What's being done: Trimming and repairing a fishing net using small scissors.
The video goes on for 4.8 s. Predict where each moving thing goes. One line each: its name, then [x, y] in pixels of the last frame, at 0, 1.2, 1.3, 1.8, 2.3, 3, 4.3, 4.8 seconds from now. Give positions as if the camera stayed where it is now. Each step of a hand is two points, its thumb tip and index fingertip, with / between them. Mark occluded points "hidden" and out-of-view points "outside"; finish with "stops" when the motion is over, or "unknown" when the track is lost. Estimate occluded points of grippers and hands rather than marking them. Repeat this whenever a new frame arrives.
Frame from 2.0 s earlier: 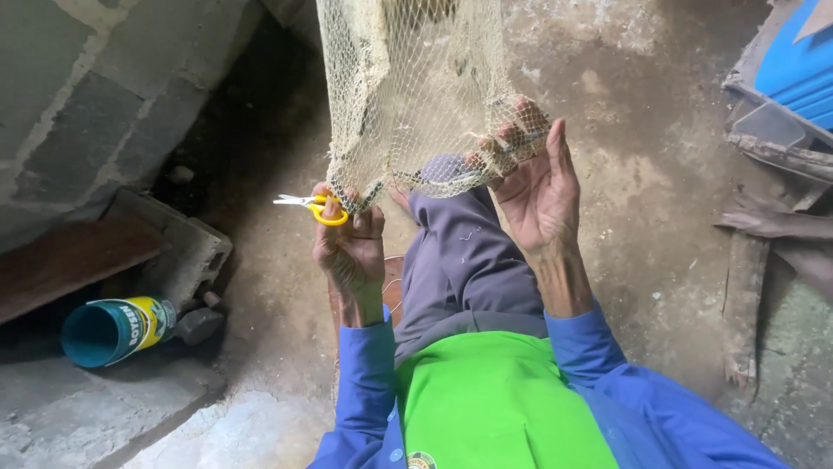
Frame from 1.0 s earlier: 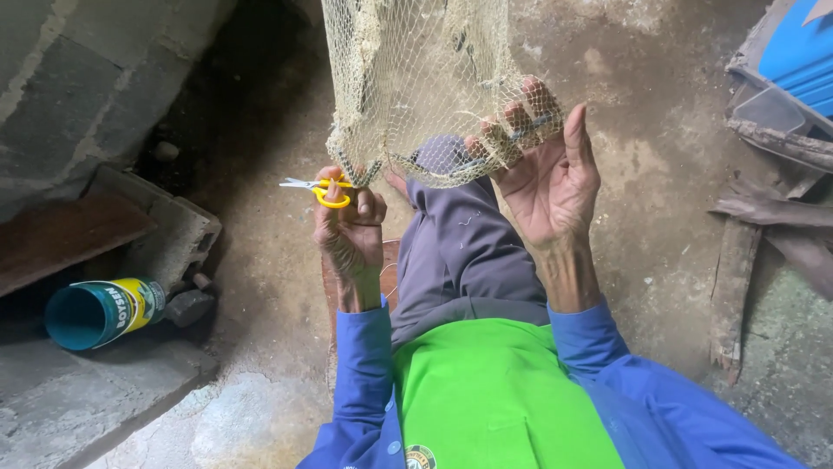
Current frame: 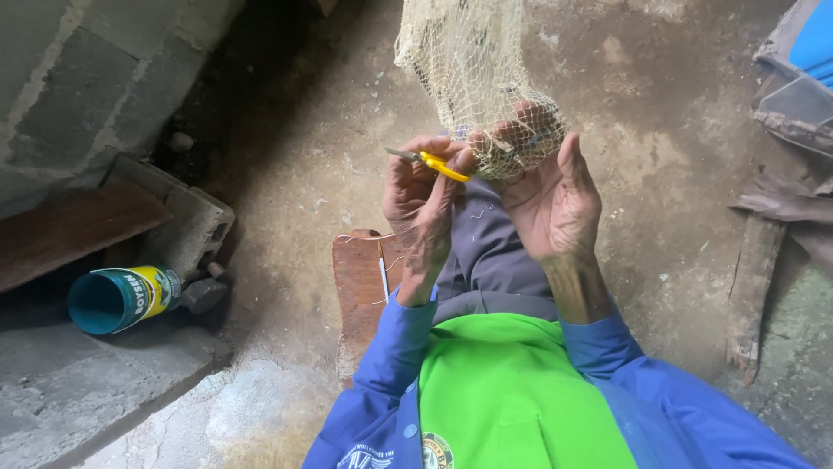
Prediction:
yellow-handled scissors: [428, 160] [428, 168] [411, 169] [359, 218] [328, 211] [371, 192] [382, 208] [399, 165]
cream mesh fishing net: [479, 85] [480, 81] [477, 79] [428, 83] [444, 87] [485, 91] [497, 85] [487, 92]
left hand: [471, 153]/[443, 137] [453, 164]/[446, 159] [436, 161]/[429, 156] [394, 206]/[372, 202] [357, 200]/[340, 200] [399, 184]/[389, 179] [414, 206]/[401, 196] [453, 165]/[416, 145]
right hand: [575, 137]/[538, 113] [495, 173]/[506, 132] [490, 173]/[502, 140] [514, 118]/[496, 145] [565, 126]/[554, 87] [568, 132]/[577, 111] [545, 139]/[544, 68] [528, 148]/[527, 85]

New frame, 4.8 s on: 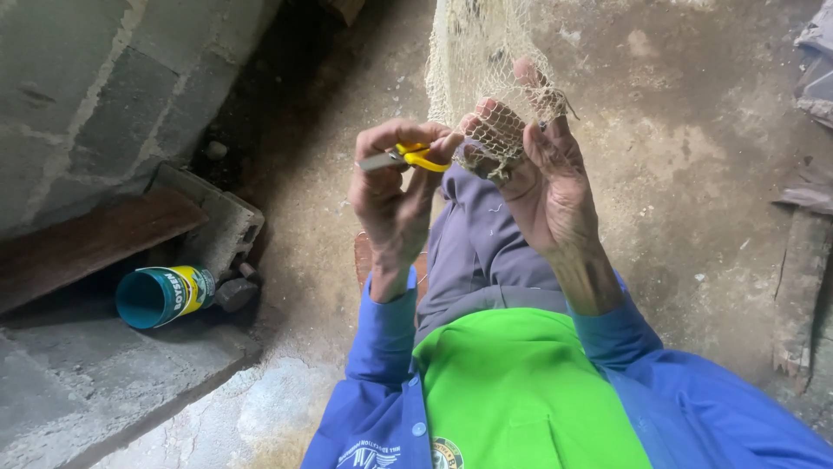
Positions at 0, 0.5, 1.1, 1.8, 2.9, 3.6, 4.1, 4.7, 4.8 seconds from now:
yellow-handled scissors: [404, 155] [385, 154] [377, 133] [368, 146] [379, 188] [397, 181] [352, 230] [267, 255] [261, 239]
cream mesh fishing net: [488, 83] [486, 86] [483, 89] [479, 88] [482, 87] [457, 75] [397, 94] [366, 86] [380, 79]
left hand: [456, 154]/[418, 135] [446, 161]/[413, 143] [431, 136]/[398, 117] [427, 153]/[394, 131] [433, 184]/[406, 174] [433, 168]/[413, 166] [381, 225]/[362, 213] [287, 270]/[272, 249] [286, 246]/[260, 214]
right hand: [531, 138]/[532, 77] [506, 149]/[532, 75] [521, 149]/[527, 104] [529, 141]/[529, 112] [537, 122]/[545, 123] [458, 171]/[466, 169] [432, 116]/[386, 113] [521, 61]/[507, 52] [583, 73]/[576, 64]

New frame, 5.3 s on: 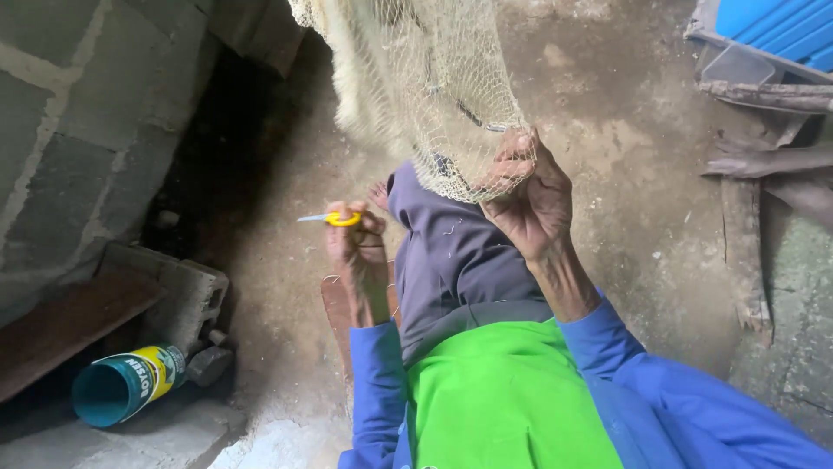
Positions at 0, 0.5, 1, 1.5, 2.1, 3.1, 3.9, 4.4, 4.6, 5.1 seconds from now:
yellow-handled scissors: [332, 218] [405, 188] [340, 227] [342, 219] [341, 213] [346, 215] [359, 189] [328, 221] [387, 192] [255, 234]
cream mesh fishing net: [436, 94] [464, 100] [405, 115] [417, 144] [427, 126] [410, 82] [435, 75] [428, 62] [421, 61] [422, 55]
left hand: [344, 211]/[342, 210] [433, 184]/[424, 175] [365, 217]/[357, 210] [365, 208]/[355, 200] [362, 207]/[354, 198] [371, 209]/[362, 200] [387, 182]/[374, 171] [392, 206]/[363, 184] [427, 180]/[400, 161] [303, 210]/[274, 208]
right hand: [535, 135]/[524, 138] [528, 140]/[514, 154] [527, 148]/[506, 174] [490, 188]/[462, 172] [485, 182]/[486, 159] [478, 160]/[474, 158] [477, 170]/[496, 151] [480, 167]/[490, 142] [460, 174]/[473, 151] [487, 144]/[485, 141]

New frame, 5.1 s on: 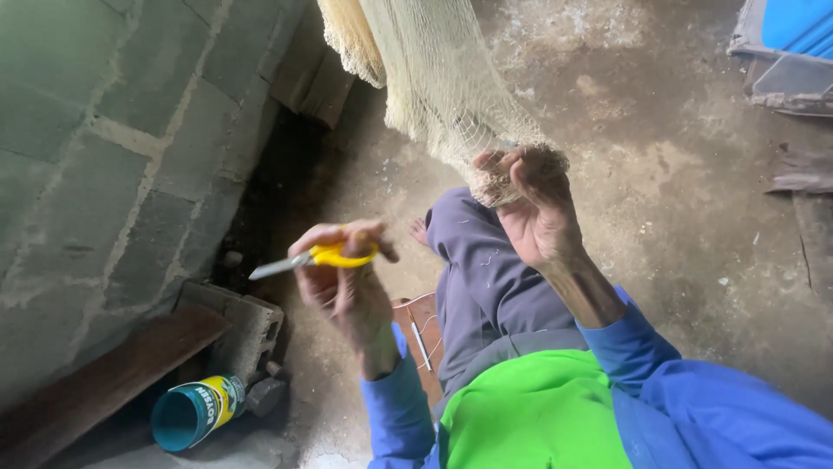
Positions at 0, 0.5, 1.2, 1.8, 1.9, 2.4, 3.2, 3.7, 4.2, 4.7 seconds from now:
yellow-handled scissors: [318, 257] [391, 223] [344, 257] [331, 247] [338, 238] [421, 234] [349, 259] [344, 262] [327, 270] [342, 258]
cream mesh fishing net: [453, 99] [458, 101] [411, 133] [423, 143] [428, 137] [459, 138] [420, 160] [423, 172] [419, 172] [446, 173]
left hand: [356, 235]/[332, 234] [434, 208]/[402, 201] [375, 252]/[351, 243] [359, 241]/[333, 235] [366, 229]/[342, 224] [437, 230]/[429, 221] [355, 253]/[353, 246] [350, 257]/[348, 249] [342, 265]/[332, 257] [352, 253]/[345, 243]
right hand: [517, 170]/[515, 168] [504, 172]/[496, 169] [487, 182]/[458, 166] [534, 148]/[508, 136] [537, 155]/[511, 141] [518, 178]/[493, 158] [528, 176]/[516, 167] [527, 175]/[509, 168] [547, 177]/[528, 151] [570, 159]/[551, 132]

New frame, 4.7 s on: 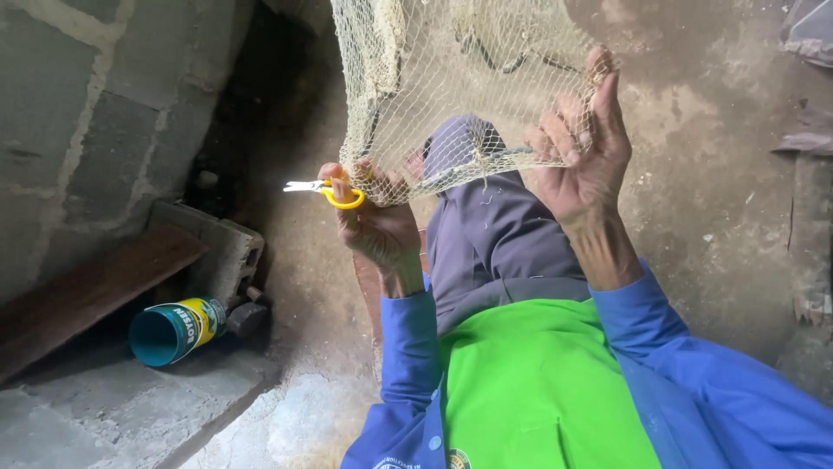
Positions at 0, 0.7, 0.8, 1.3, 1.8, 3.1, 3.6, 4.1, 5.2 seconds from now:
yellow-handled scissors: [327, 189] [337, 181] [334, 180] [319, 165] [393, 174] [304, 184] [300, 172] [373, 171] [293, 197]
cream mesh fishing net: [458, 94] [450, 81] [440, 79] [411, 72] [443, 80] [395, 79] [396, 70] [459, 63] [400, 82]
left hand: [339, 184]/[331, 172] [354, 176]/[346, 164] [351, 176]/[343, 164] [325, 154]/[327, 146] [420, 168]/[410, 156] [308, 179]/[302, 162] [310, 172]/[305, 155] [387, 168]/[383, 155] [312, 208]/[288, 182]
right hand: [611, 89]/[594, 51] [587, 96]/[550, 73] [589, 96]/[542, 73] [574, 125]/[530, 86] [511, 140]/[474, 120] [530, 109]/[521, 94] [547, 123]/[539, 110] [518, 135]/[526, 124] [551, 90]/[536, 70]

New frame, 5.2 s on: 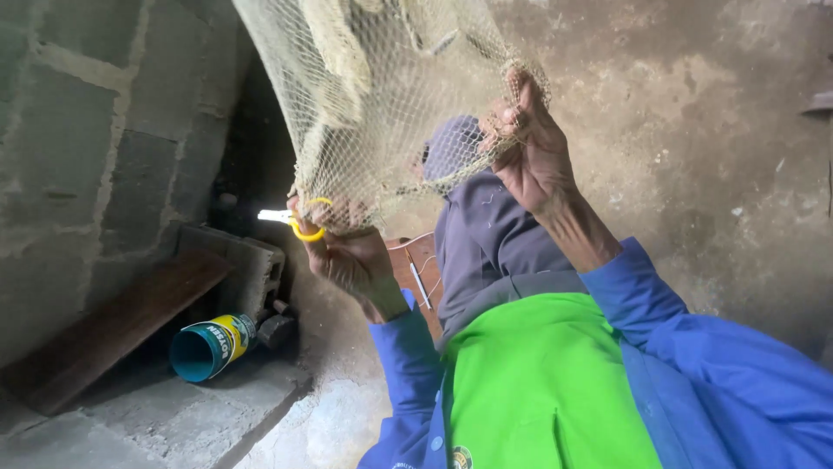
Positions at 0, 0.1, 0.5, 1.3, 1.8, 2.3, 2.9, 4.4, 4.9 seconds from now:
yellow-handled scissors: [295, 219] [301, 209] [301, 202] [299, 191] [303, 170] [332, 195] [456, 193] [442, 203] [415, 184]
cream mesh fishing net: [384, 102] [389, 100] [393, 87] [387, 82] [390, 64] [466, 47] [482, 73] [482, 76] [434, 72]
left hand: [313, 228]/[291, 205] [318, 218]/[296, 195] [314, 211]/[296, 189] [294, 198]/[291, 174] [300, 168]/[299, 144] [355, 186]/[325, 163] [448, 192]/[458, 148] [467, 211]/[468, 175] [423, 181]/[428, 165]
right hand: [533, 92]/[516, 74] [537, 94]/[516, 75] [547, 95]/[528, 73] [546, 114]/[533, 97] [550, 124]/[541, 107] [522, 167]/[544, 132] [507, 177]/[546, 134] [501, 171]/[530, 142] [471, 188]/[491, 160]

